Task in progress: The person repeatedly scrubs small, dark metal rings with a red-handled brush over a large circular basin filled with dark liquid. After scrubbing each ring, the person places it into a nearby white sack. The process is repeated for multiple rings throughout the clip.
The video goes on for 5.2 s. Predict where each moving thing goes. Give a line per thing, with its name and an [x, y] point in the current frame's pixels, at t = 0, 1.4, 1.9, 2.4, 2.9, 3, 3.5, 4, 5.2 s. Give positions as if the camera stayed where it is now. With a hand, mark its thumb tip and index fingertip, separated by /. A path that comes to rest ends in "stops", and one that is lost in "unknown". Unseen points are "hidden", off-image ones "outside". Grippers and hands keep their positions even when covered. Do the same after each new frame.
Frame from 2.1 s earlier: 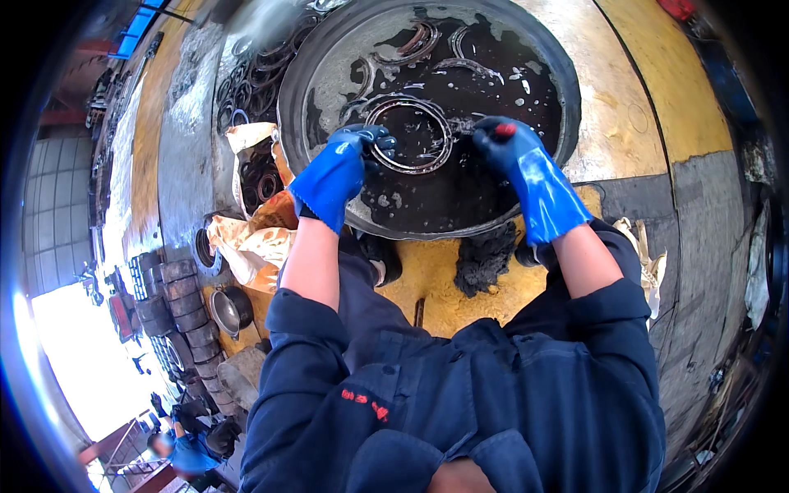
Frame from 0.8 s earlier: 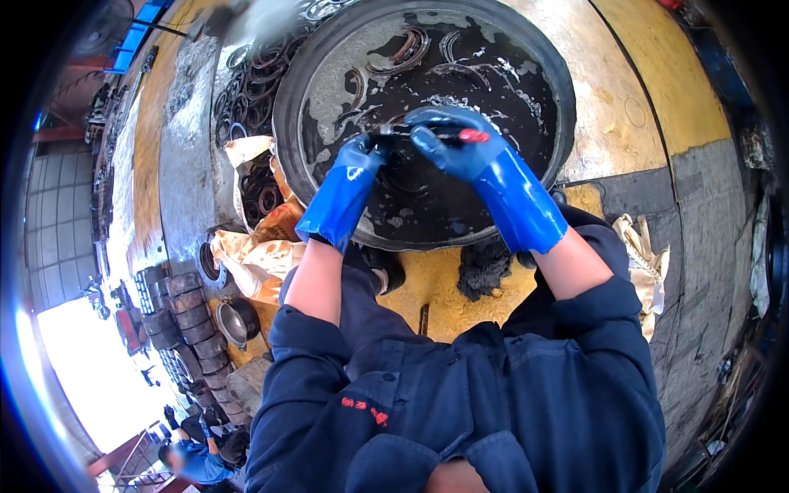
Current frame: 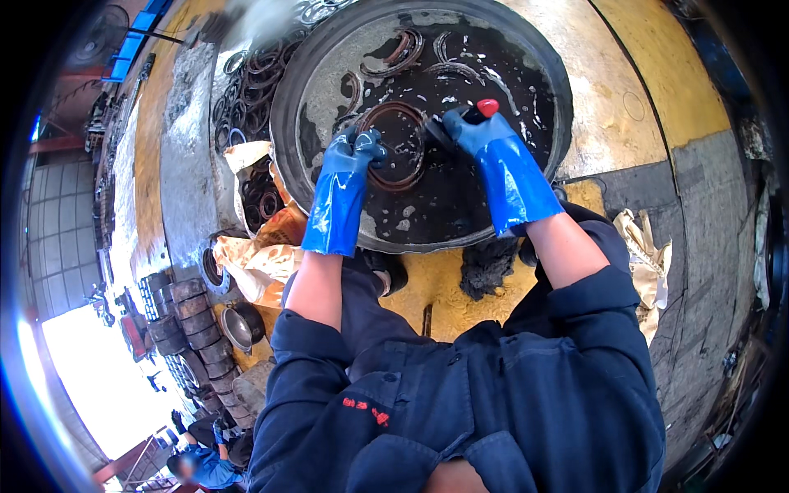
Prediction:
red-handled brush: [459, 122] [435, 136] [452, 134] [443, 138] [448, 112] [421, 129] [441, 140] [440, 119] [433, 147]
dark metal ring: [392, 145] [406, 140] [380, 122] [401, 142] [385, 158] [385, 163] [382, 144] [377, 149] [399, 142]
left hand: [376, 131]/[376, 131] [388, 145]/[385, 128] [356, 123]/[355, 117] [387, 138]/[371, 109] [372, 138]/[376, 134] [375, 139]/[377, 133] [366, 133]/[366, 119] [365, 134]/[363, 119] [396, 136]/[398, 127]
right hand: [447, 117]/[454, 125] [433, 129]/[438, 125] [437, 128]/[443, 137] [438, 154]/[440, 140] [435, 121]/[431, 109] [414, 136]/[405, 120] [432, 136]/[434, 139] [433, 123]/[430, 114] [421, 146]/[423, 146]

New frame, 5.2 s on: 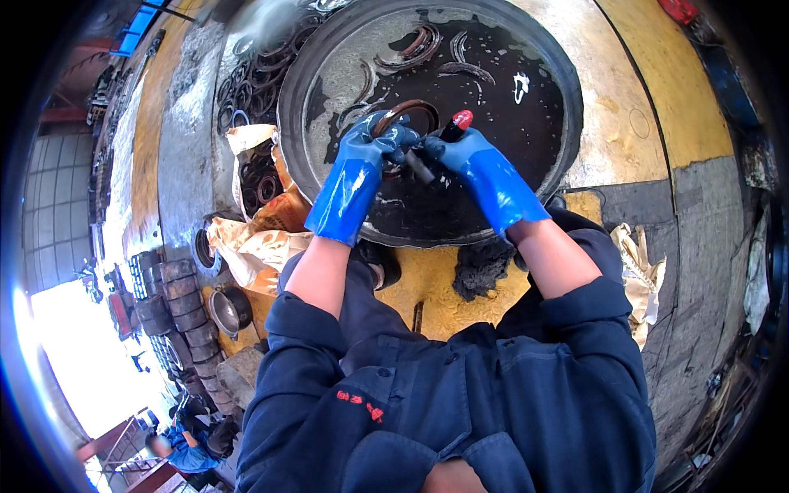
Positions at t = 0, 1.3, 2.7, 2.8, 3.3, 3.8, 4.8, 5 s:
red-handled brush: [436, 144] [456, 136] [438, 150] [439, 151] [433, 144] [425, 145] stops
dark metal ring: [403, 137] [399, 117] [378, 132] [377, 136] [396, 137] stops
left hand: [401, 131]/[404, 122] [371, 114]/[373, 99] [368, 122]/[368, 109] [373, 126]/[372, 112] [393, 130]/[397, 121] stops
right hand: [424, 142]/[426, 143] [439, 132]/[443, 132] [434, 137]/[434, 140] [430, 142]/[429, 141] [425, 144]/[427, 139] [421, 151]/[421, 141] [424, 150]/[424, 144] [429, 153]/[421, 131]

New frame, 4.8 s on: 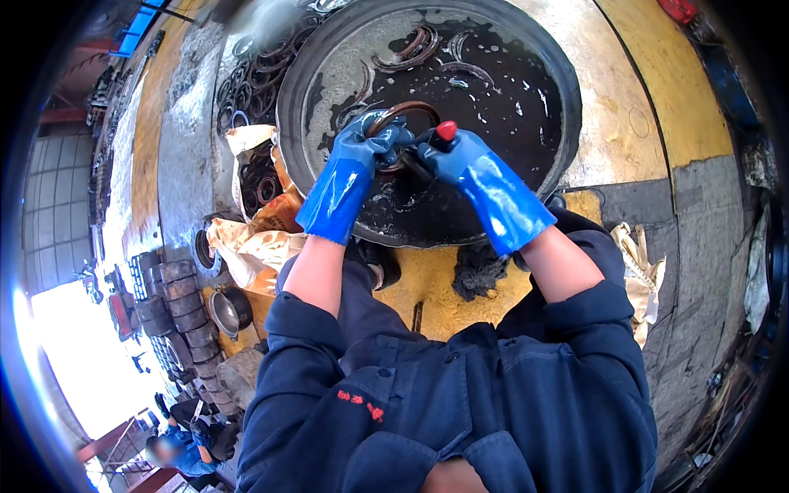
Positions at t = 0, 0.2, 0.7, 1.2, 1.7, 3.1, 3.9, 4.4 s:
red-handled brush: [428, 148] [423, 149] [439, 147] [452, 139] [442, 143] [437, 135] [444, 132] [446, 132]
dark metal ring: [403, 137] [400, 136] [409, 135] [396, 113] [418, 147] [386, 133] [378, 126] [375, 127]
left hand: [394, 130]/[398, 120] [392, 128]/[395, 119] [396, 128]/[399, 118] [354, 111]/[365, 94] [416, 156]/[417, 133] [378, 123]/[380, 113] [362, 115]/[364, 104] [364, 117]/[363, 107]
right hand: [424, 150]/[423, 144] [428, 153]/[420, 131] [428, 139]/[427, 139] [440, 123]/[443, 128] [440, 145]/[441, 135] [430, 134]/[431, 123] [436, 126]/[436, 124] [435, 125]/[434, 127]

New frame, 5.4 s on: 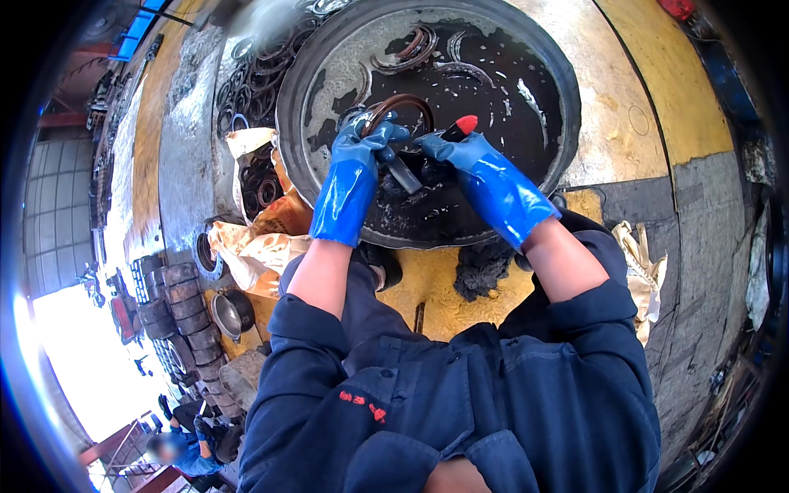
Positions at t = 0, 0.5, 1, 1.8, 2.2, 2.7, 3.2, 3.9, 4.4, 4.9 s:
red-handled brush: [430, 150] [434, 146] [432, 141] [452, 142] [449, 132] [475, 117] [435, 129] [464, 153] [444, 109] [475, 132]
dark metal ring: [396, 132] [391, 139] [385, 132] [409, 155] [406, 179] [424, 163] [414, 160] [399, 136] [401, 147] [400, 125]
left hand: [389, 126]/[392, 115] [385, 129]/[386, 115] [368, 118]/[375, 110] [394, 146]/[395, 135] [399, 167]/[399, 159] [406, 149]/[408, 143] [388, 135]/[404, 145] [370, 132]/[377, 130] [390, 140]/[393, 138] [386, 127]/[386, 122]
right hand: [424, 140]/[422, 142] [434, 147]/[432, 126] [426, 149]/[423, 137] [444, 134]/[450, 135] [443, 125]/[450, 130] [460, 108]/[458, 114] [421, 122]/[420, 122] [449, 156]/[445, 147] [434, 105]/[430, 99] [459, 130]/[462, 133]

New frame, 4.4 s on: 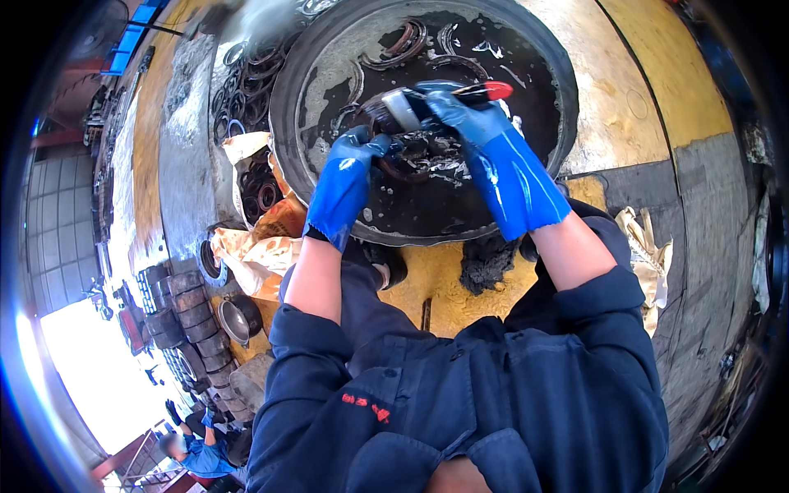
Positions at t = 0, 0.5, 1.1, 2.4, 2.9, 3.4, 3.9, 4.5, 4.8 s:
red-handled brush: [438, 102] [471, 124] [438, 134] [495, 180] [494, 163] [492, 167] [499, 172] [501, 156] [483, 155]
dark metal ring: [397, 143] [395, 121] [414, 126] [362, 93] [199, 263] [249, 280] hidden hidden hidden
left hand: [386, 137]/[388, 135] [380, 124]/[380, 119] [394, 134]/[391, 125] [341, 124]/[347, 114] [212, 273]/[208, 263] [247, 283]/[249, 283] [265, 253]/[272, 251] [259, 292]/[259, 293] [226, 229]/[223, 221]
right hand: [427, 99]/[423, 93] [455, 122]/[459, 126] [439, 132]/[418, 113] [477, 174]/[472, 158] [479, 163]/[477, 149] [479, 166]/[478, 151] [485, 171]/[484, 157] [485, 157]/[486, 147] [469, 164]/[480, 158]

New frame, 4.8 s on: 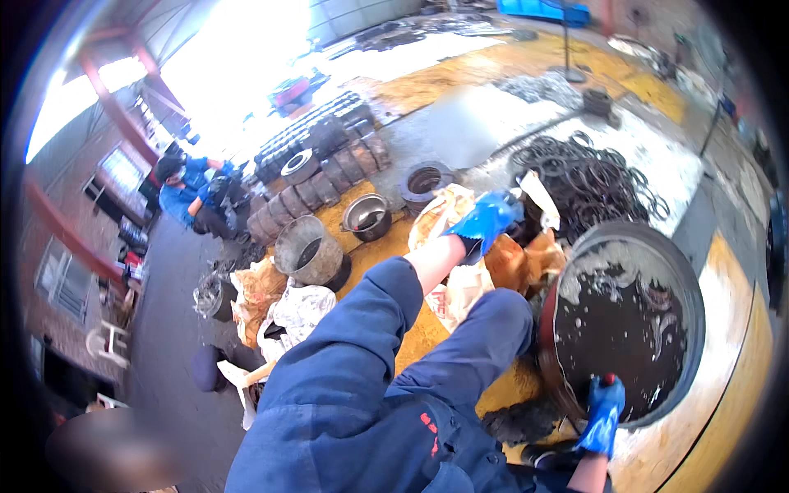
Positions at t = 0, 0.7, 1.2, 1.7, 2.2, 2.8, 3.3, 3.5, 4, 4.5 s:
red-handled brush: [605, 381] [584, 372] [574, 375] [577, 360] [600, 358] [632, 340] [623, 326] [637, 340] [621, 337] [612, 357]
dark metal ring: [616, 269] [616, 269] [616, 269] [618, 253] [615, 265] [593, 336] [591, 324] [601, 334] [602, 334] [611, 318]
left hand: [514, 219]/[516, 213] [596, 290]/[594, 270] [617, 283]/[611, 265] [613, 253]/[605, 247] [605, 238]/[609, 247] [585, 322]/[589, 321] [584, 314]/[590, 312] [593, 324]/[596, 322] [598, 320]/[597, 323] [599, 305]/[605, 311]
right hand: [597, 376]/[602, 380] [584, 377]/[584, 375] [573, 380]/[580, 378] [583, 364]/[583, 358] [595, 360]/[600, 358] [633, 331]/[632, 324] [624, 321]/[623, 312] [634, 336]/[634, 333] [626, 329]/[621, 328] [611, 351]/[612, 347]

